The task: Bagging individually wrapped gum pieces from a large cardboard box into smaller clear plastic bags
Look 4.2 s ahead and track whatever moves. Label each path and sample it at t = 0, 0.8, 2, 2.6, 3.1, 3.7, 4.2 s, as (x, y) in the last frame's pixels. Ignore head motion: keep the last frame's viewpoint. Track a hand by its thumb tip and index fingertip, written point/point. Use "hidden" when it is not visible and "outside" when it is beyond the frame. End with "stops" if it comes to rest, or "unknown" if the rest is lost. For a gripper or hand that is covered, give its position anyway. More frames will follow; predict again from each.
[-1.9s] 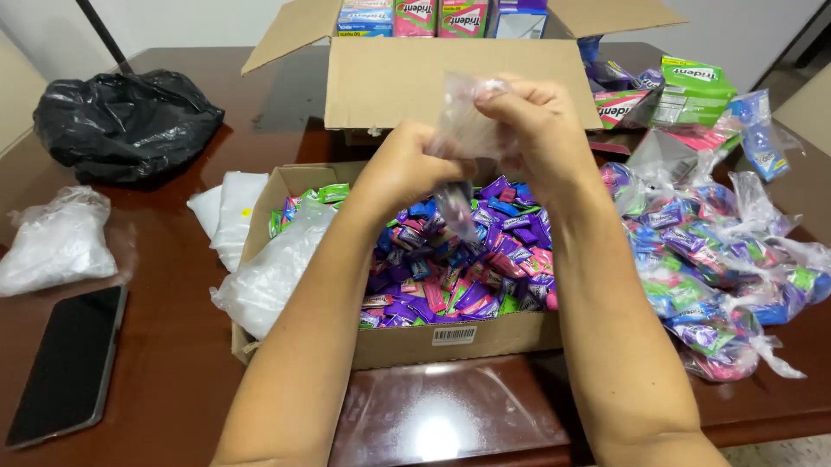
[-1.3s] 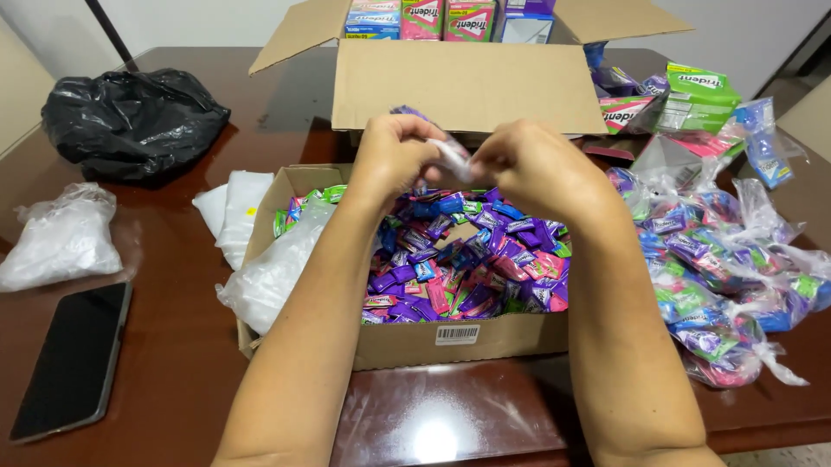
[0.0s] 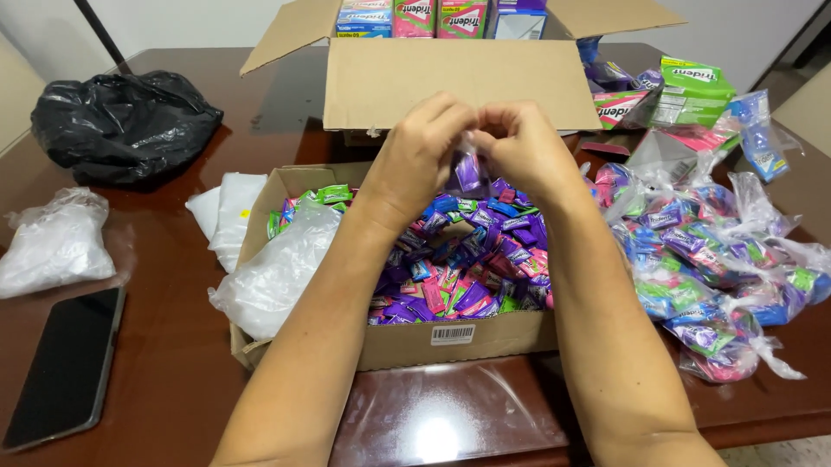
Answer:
knotted clear bag of gum: (469, 169) (457, 157) (469, 181) (464, 151) (581, 235) (639, 239) hidden
left hand: (460, 138)/(477, 128) (440, 126)/(417, 123) (491, 135)/(486, 166) (464, 116)/(460, 127) (570, 229)/(569, 218) (641, 264)/(610, 258) (578, 239)/(576, 249)
right hand: (468, 139)/(456, 143) (449, 124)/(478, 106) (494, 80)/(489, 91) (464, 162)/(454, 130) (598, 226)/(607, 220) (661, 255)/(643, 240) unknown

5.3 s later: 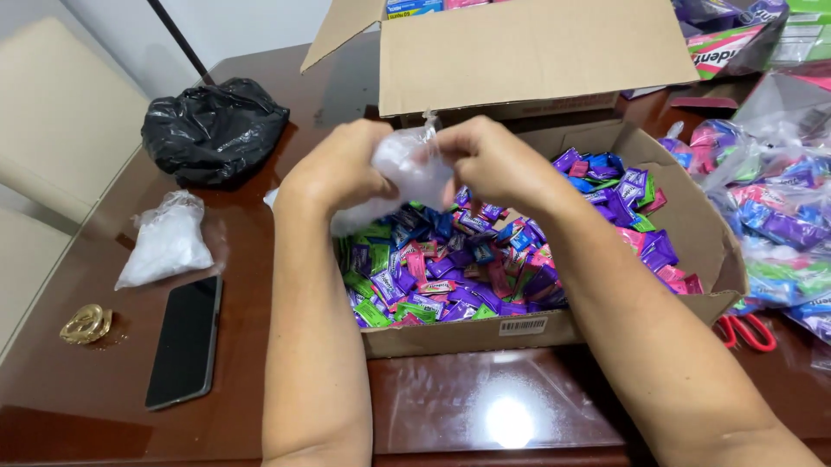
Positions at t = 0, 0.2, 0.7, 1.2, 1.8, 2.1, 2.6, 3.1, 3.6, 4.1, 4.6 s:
bundle of clear plastic bags: (390, 179) (391, 181) (391, 191) (393, 238) (388, 231) (387, 228) (388, 222) (393, 218) (364, 205) (348, 162) (346, 156)
open clear plastic bag: hidden hidden hidden hidden hidden hidden (423, 178) (417, 166) (476, 120) (388, 219) (434, 258)
left hand: (398, 202)/(402, 155) (397, 204)/(409, 153) (404, 212)/(419, 179) (450, 219)/(448, 139) (386, 196)/(395, 181) (391, 196)/(394, 179) (411, 205)/(417, 199) (422, 180)/(417, 170) (333, 174)/(363, 175) (303, 129)/(329, 123) (297, 127)/(321, 113)
right hand: (443, 161)/(416, 167) (409, 191)/(415, 187) (422, 185)/(424, 169) (431, 189)/(427, 192) (430, 213)/(421, 208) (437, 218)/(430, 212) (447, 161)/(444, 161) (428, 166)/(422, 168) (558, 44)/(559, 65) (383, 177)/(369, 176) (437, 234)/(429, 243)

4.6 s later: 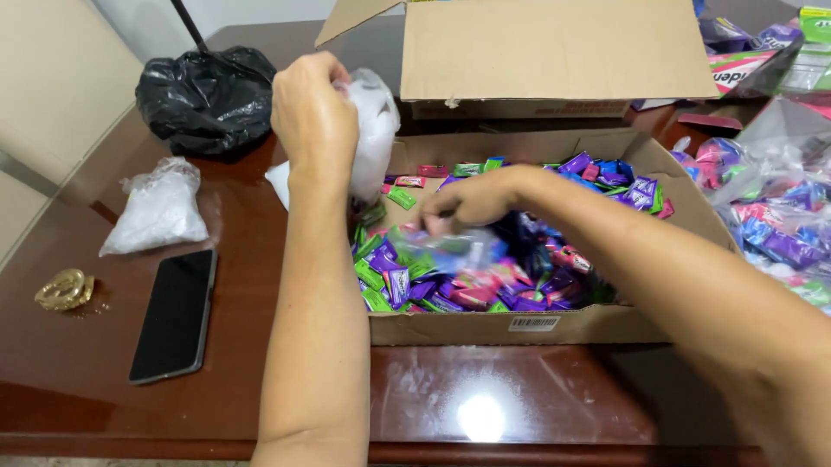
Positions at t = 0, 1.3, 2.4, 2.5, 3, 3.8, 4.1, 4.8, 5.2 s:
bundle of clear plastic bags: (367, 136) (437, 185) stops
open clear plastic bag: (444, 249) (523, 176) (523, 127) (522, 127) (499, 166) (475, 176) (447, 160) (472, 190) (464, 198)
left hand: (320, 100)/(345, 88) (508, 143)/(510, 155) (443, 97)/(444, 71) (435, 87)/(436, 62) (528, 104)/(506, 76) (459, 132)/(459, 139) (415, 121)/(456, 129) (481, 159)/(492, 138) (502, 138)/(494, 153)
right hand: (449, 225)/(441, 234) (577, 98)/(577, 78) (628, 64)/(640, 55) (624, 75)/(641, 54) (542, 108)/(579, 65) (530, 127)/(548, 108) (519, 260)/(509, 230) (544, 134)/(537, 113) (524, 111)/(533, 88)

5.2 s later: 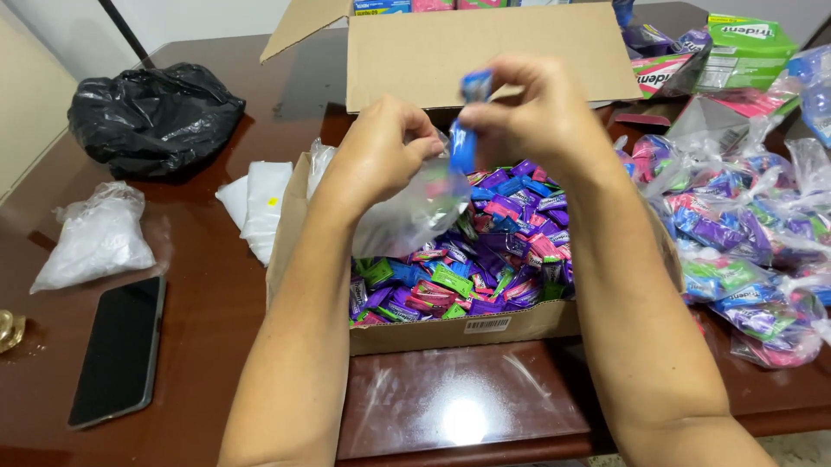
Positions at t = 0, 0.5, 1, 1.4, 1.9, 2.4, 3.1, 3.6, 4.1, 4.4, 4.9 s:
open clear plastic bag: (413, 205) (408, 208) (426, 191) (402, 194) (391, 164) (388, 165) (432, 193) (390, 176) (384, 192) (376, 194) (378, 173)
blue gum pieces: (467, 119) (484, 68) (421, 199) (398, 229) (369, 222) (365, 227) (380, 230) (368, 227) hidden hidden hidden
blue and purple gum pieces: hidden hidden hidden hidden hidden (479, 165) (479, 143) (401, 217) (397, 224) (392, 223) (368, 206)
left hand: (445, 146)/(438, 160) (444, 148)/(410, 163) (408, 152)/(440, 112) (371, 143)/(410, 130) (339, 118)/(355, 113) (341, 136)/(380, 102) (416, 168)/(466, 121) (365, 147)/(391, 95) (341, 128)/(364, 122) (333, 149)/(365, 154) (339, 110)/(376, 98)
right hand: (461, 119)/(468, 96) (451, 99)/(477, 81) (430, 155)/(440, 137) (451, 181)/(448, 176) (462, 256)/(452, 250) (493, 181)/(507, 189) (471, 140)/(459, 133) (488, 195)/(448, 168) (460, 269)/(439, 236) (471, 271)/(443, 254) (467, 198)/(465, 195)

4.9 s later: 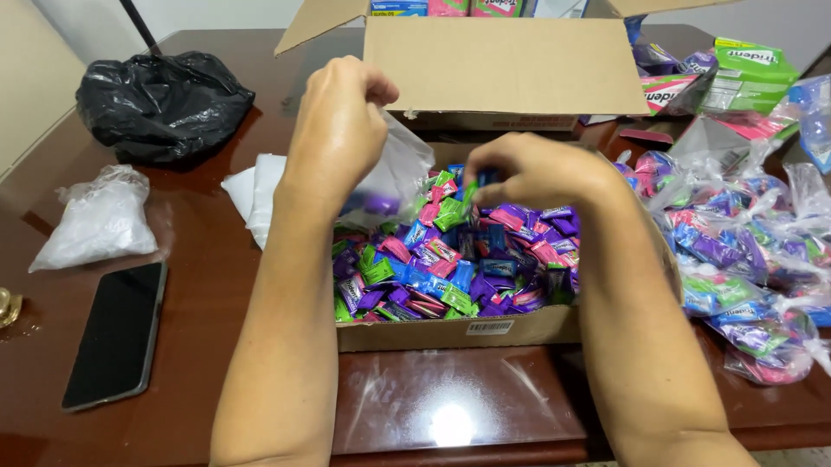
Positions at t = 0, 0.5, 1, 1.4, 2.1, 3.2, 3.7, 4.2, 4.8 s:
open clear plastic bag: (392, 171) (400, 189) (451, 186) (456, 194) (445, 199) (429, 165) (408, 152) (445, 180) (425, 159)
blue and purple gum pieces: (380, 204) (400, 226) hidden hidden hidden hidden hidden hidden hidden
green and blue gum pieces: (473, 189) (493, 125) (480, 132) (477, 125) (476, 125) (422, 212) (397, 204) hidden hidden
pink gum pieces: hidden hidden hidden hidden hidden hidden hidden (508, 99) (419, 205)
left hand: (358, 107)/(395, 98) (369, 152)/(407, 143) (433, 154)/(467, 121) (459, 143)/(477, 133) (456, 146)/(446, 156) (413, 133)/(412, 81) (393, 117)/(384, 79) (441, 150)/(469, 107) (397, 135)/(414, 92)
right hand: (477, 201)/(475, 198) (484, 137)/(491, 138) (462, 152)/(453, 144) (466, 143)/(453, 129) (469, 135)/(471, 105) (461, 141)/(468, 138) (466, 248)/(452, 252) (477, 109)/(472, 104) (458, 187)/(465, 187)

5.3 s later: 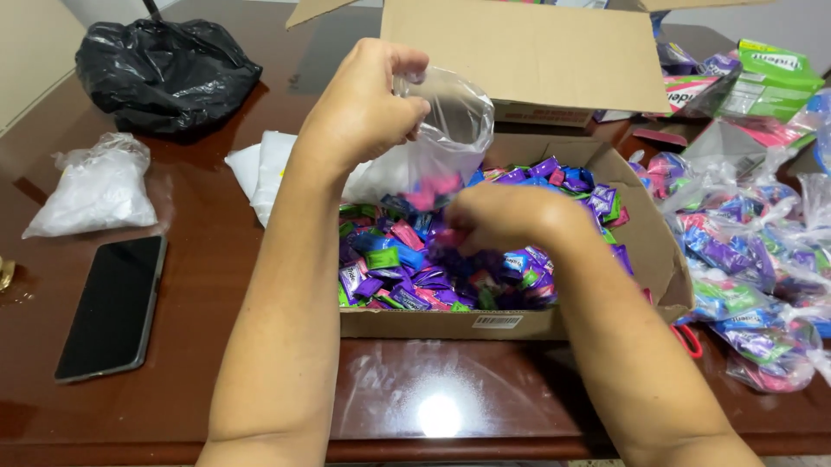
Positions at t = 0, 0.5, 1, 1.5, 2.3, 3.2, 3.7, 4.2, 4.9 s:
open clear plastic bag: (444, 140) (459, 163) (484, 190) (477, 191) (476, 180) (476, 179) (475, 168) (461, 155) (431, 127)
pink gum pieces: (435, 189) (450, 205) hidden hidden hidden hidden hidden hidden hidden
bunch of pink, purple and blue gum pieces: (452, 237) (533, 137) (517, 118) (514, 120) (510, 118) (501, 119) (500, 111) (482, 145) hidden
left hand: (410, 112)/(426, 84) (452, 136)/(468, 92) (488, 147)/(480, 157) (474, 163)/(474, 148) (473, 143)/(478, 122) (486, 137)/(482, 102) (471, 101)/(484, 76) (464, 97)/(481, 72) (408, 73)/(423, 39)
right hand: (472, 253)/(471, 244) (537, 131)/(529, 115) (512, 107)/(515, 101) (511, 108)/(511, 102) (490, 113)/(491, 113) (498, 130)/(480, 119) (507, 134)/(511, 139) (504, 135)/(507, 143) (400, 260)/(377, 257)

